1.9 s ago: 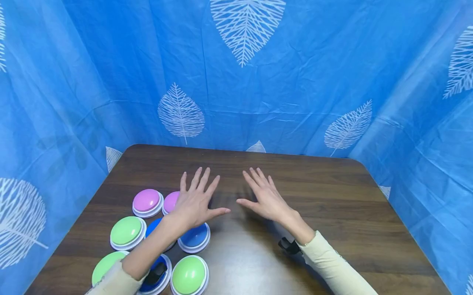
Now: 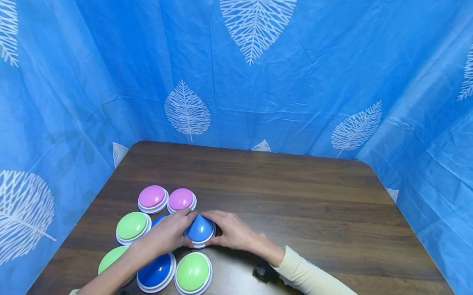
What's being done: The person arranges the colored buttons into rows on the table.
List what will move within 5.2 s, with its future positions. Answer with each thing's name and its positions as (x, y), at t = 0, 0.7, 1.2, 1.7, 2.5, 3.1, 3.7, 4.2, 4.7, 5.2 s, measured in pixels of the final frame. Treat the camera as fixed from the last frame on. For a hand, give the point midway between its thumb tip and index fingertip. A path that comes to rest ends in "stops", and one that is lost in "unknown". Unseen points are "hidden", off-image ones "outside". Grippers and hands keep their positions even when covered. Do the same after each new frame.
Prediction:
light blue button: (200, 230) (219, 217) (222, 209) (220, 205) (217, 202) stops
green button: (194, 273) (194, 273) (194, 273) (194, 273) (194, 273) (194, 273) (193, 271) (193, 272) (193, 270) (203, 249)
left hand: (197, 232) (217, 217) (218, 207) (217, 203) (206, 221) (195, 271) (189, 277) (192, 278) (190, 275) (201, 253)
right hand: (204, 229) (222, 216) (224, 208) (223, 204) (214, 219) (199, 267) (196, 272) (195, 273) (195, 270) (208, 250)

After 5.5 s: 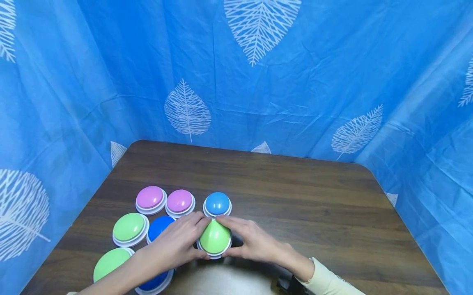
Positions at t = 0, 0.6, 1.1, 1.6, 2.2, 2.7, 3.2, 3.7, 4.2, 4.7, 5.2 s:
green button: (215, 238) (238, 217) (247, 209) stops
left hand: (213, 240) (236, 220) (244, 212) (245, 211) (244, 210) (235, 203) (195, 199) (177, 202) (178, 205) (180, 206) (184, 200)
right hand: (219, 238) (243, 218) (251, 210) (252, 208) (251, 207) (244, 203) (211, 196) (184, 199) (180, 203) (180, 205) (186, 197)

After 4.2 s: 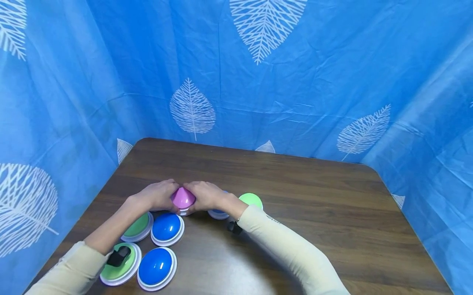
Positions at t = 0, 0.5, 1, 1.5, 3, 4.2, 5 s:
pink button: (183, 199) (184, 199) (190, 194) (207, 186) (279, 199) (279, 210) (279, 210)
left hand: (182, 203) (183, 203) (188, 198) (206, 190) (275, 203) (276, 213) (274, 214)
right hand: (184, 200) (184, 202) (190, 195) (208, 186) (282, 200) (282, 211) (281, 208)

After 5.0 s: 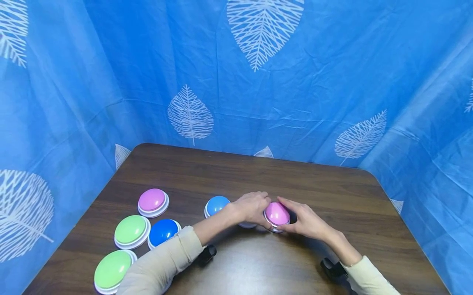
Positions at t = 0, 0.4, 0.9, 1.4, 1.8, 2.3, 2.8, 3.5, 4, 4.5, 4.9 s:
dark blue button: (164, 234) (164, 234) (164, 234) (164, 234) (164, 234) (164, 234) (164, 235) (174, 229) (192, 219) (221, 210) (245, 206)
left hand: (272, 219) (259, 214) (220, 210) (180, 221) (169, 231) (164, 237) (165, 241) (174, 230) (194, 220) (222, 211) (245, 207)
right hand: (279, 213) (268, 209) (230, 207) (192, 222) (176, 230) (172, 233) (170, 234) (177, 227) (196, 218) (225, 210) (249, 207)

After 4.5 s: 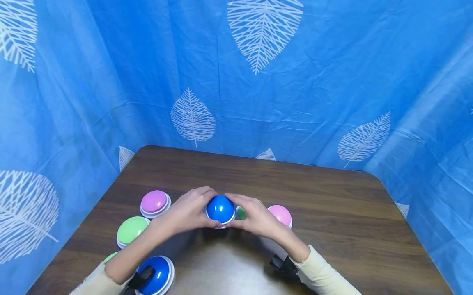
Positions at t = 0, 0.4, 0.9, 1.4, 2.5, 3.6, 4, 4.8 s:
dark blue button: (220, 211) (244, 207) (269, 207) (294, 213) (312, 224) (309, 225) stops
left hand: (222, 212) (245, 208) (271, 209) (296, 215) (313, 227) (310, 228) (307, 226) (263, 222)
right hand: (225, 212) (249, 208) (276, 209) (300, 215) (318, 225) (313, 226) (312, 221) (277, 209)

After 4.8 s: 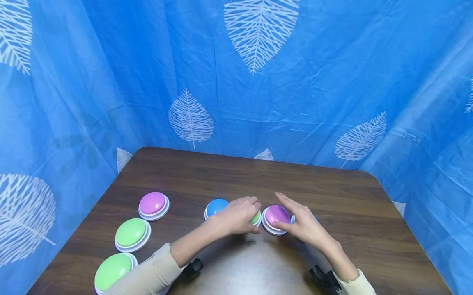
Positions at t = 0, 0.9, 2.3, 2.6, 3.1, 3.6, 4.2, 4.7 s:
dark blue button: (154, 276) (154, 276) (153, 274) (153, 273) (177, 257) (207, 243) (215, 240) (214, 240)
left hand: (261, 223) (185, 252) (148, 283) (148, 282) (173, 266) (201, 248) (209, 244) (208, 243)
right hand: (275, 209) (205, 237) (153, 276) (155, 276) (179, 259) (209, 247) (216, 245) (216, 244)

